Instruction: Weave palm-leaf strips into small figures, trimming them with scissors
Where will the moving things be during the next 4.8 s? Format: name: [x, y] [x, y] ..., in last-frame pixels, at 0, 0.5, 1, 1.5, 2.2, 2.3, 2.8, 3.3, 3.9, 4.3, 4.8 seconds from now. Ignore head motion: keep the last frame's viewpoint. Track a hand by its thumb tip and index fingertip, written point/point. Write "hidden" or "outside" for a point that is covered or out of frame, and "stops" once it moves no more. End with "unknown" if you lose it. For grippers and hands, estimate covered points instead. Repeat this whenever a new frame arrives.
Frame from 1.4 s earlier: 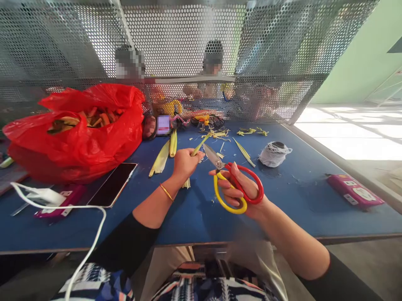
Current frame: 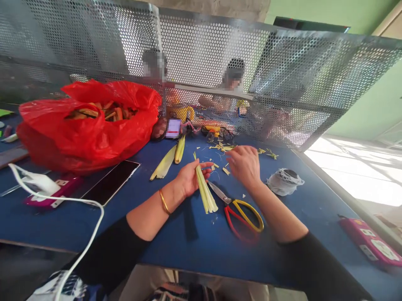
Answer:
split palm-leaf strip for weaving: [202, 183] [228, 171] [228, 175] [220, 173] [222, 172] [224, 170] [224, 174] [225, 188] [217, 183] [222, 180] [222, 180]
left hand: [199, 161]/[212, 165] [210, 162]/[215, 178] [220, 181]/[222, 166] [214, 175]/[220, 174] [214, 175]/[222, 176] [216, 176]/[225, 177] [220, 175]/[227, 179] [224, 188]/[228, 192] [218, 178]/[222, 175] [221, 176]/[228, 178] [224, 188]/[227, 180]
right hand: [227, 159]/[222, 157] [232, 165]/[228, 170] [232, 167]/[231, 173] [226, 177]/[224, 173] [224, 174]/[220, 175] [227, 172]/[222, 171] [228, 172]/[226, 173] [224, 185]/[221, 189] [219, 185]/[215, 187] [222, 180]/[222, 183] [228, 175]/[227, 178]

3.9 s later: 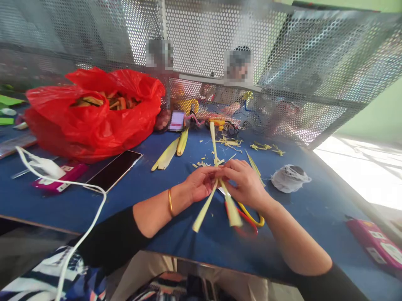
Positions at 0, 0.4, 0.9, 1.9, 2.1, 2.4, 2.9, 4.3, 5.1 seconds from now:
split palm-leaf strip for weaving: [217, 176] [223, 173] [223, 173] [220, 164] [220, 165] [216, 165] [224, 170] [215, 166] [217, 176]
left hand: [219, 171]/[223, 168] [222, 170]/[229, 172] [224, 181]/[228, 173] [224, 165]/[227, 166] [224, 165]/[228, 165] [216, 162]/[223, 160] [224, 172]/[228, 172] [217, 165]/[220, 163] [227, 169]/[230, 175]
right hand: [219, 178]/[215, 179] [223, 173]/[222, 176] [229, 168]/[228, 171] [234, 159]/[235, 162] [232, 163]/[229, 158] [227, 168]/[227, 174] [227, 166]/[231, 171] [222, 170]/[221, 177] [227, 166]/[220, 161]

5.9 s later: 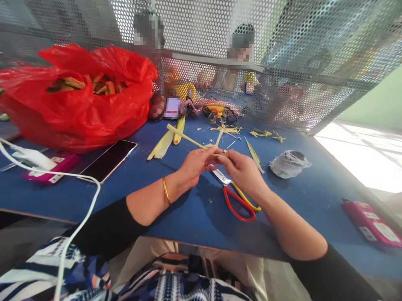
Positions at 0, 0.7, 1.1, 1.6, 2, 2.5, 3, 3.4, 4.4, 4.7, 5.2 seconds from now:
split palm-leaf strip for weaving: [214, 150] [213, 154] [210, 154] [215, 150] [224, 154] [210, 150] [208, 148] [209, 157] [213, 153] stops
left hand: [215, 147]/[222, 153] [220, 151]/[227, 156] [212, 147]/[220, 149] [229, 158]/[230, 165] [228, 158]/[226, 168] [210, 143]/[217, 146] [209, 141]/[216, 144] [212, 149]/[219, 149] [211, 148]/[219, 149] [211, 149]/[218, 149] [213, 149]/[221, 150]
right hand: [218, 158]/[221, 168] [230, 151]/[225, 148] [233, 154]/[227, 158] [227, 150]/[222, 147] [224, 151]/[224, 157] [219, 165]/[214, 169] [219, 167]/[210, 168] [213, 167]/[208, 169] [221, 148]/[219, 157] [221, 149]/[225, 162] [222, 154]/[225, 156]

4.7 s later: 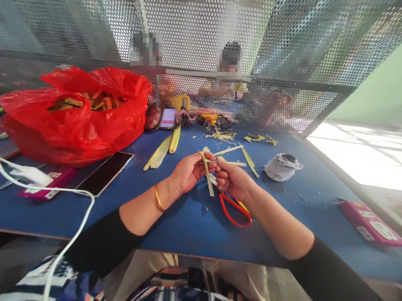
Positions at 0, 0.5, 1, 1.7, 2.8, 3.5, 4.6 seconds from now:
split palm-leaf strip for weaving: [207, 161] [208, 159] [210, 161] [205, 158] [219, 161] [217, 161] [212, 158]
left hand: [205, 156]/[211, 156] [206, 156]/[214, 156] [206, 157]/[215, 158] [206, 156]/[213, 157] [220, 160]/[214, 172] [222, 167]/[220, 163] [213, 160]/[209, 154]
right hand: [215, 156]/[218, 168] [215, 160]/[218, 162] [221, 154]/[222, 157] [217, 161]/[210, 156] [220, 157]/[221, 162] [217, 158]/[226, 167] [217, 164]/[214, 162]

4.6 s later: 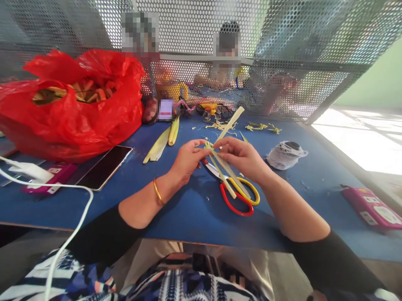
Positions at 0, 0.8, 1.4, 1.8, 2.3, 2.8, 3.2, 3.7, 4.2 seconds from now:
split palm-leaf strip for weaving: [212, 149] [216, 156] [216, 150] [214, 153] [215, 156] [217, 156] [218, 158] stops
left hand: [213, 150]/[209, 145] [217, 158]/[209, 153] [215, 153]/[207, 150] [215, 155]/[208, 151] [218, 154]/[210, 150] [219, 158]/[215, 153] [220, 160]/[218, 155] [222, 161]/[217, 155] [224, 161]/[217, 156]
right hand: [217, 154]/[214, 153] [236, 133]/[222, 142] [223, 152]/[223, 156] [217, 152]/[213, 155] [220, 154]/[217, 160] [219, 155]/[218, 160] [221, 156]/[223, 161] stops

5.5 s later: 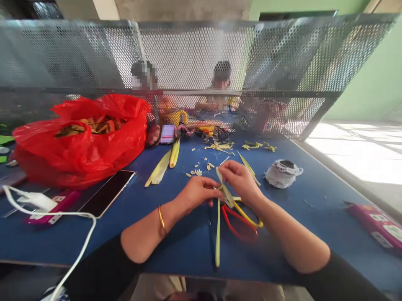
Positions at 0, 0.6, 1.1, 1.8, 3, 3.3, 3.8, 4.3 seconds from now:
split palm-leaf strip for weaving: [221, 191] [226, 195] [215, 177] [208, 168] [205, 168] [208, 168] [204, 167] [212, 179]
left hand: [227, 194]/[225, 194] [232, 202]/[230, 205] [222, 180]/[220, 181] [215, 169]/[211, 171] [211, 165]/[207, 166] [211, 162]/[210, 169] [210, 166]/[209, 173] [222, 175]/[218, 187]
right hand: [217, 168]/[222, 175] [236, 151]/[238, 158] [235, 151]/[237, 160] [216, 168]/[222, 172] [209, 170]/[214, 178] [220, 163]/[221, 167] [215, 164]/[215, 184] [214, 169]/[217, 177]

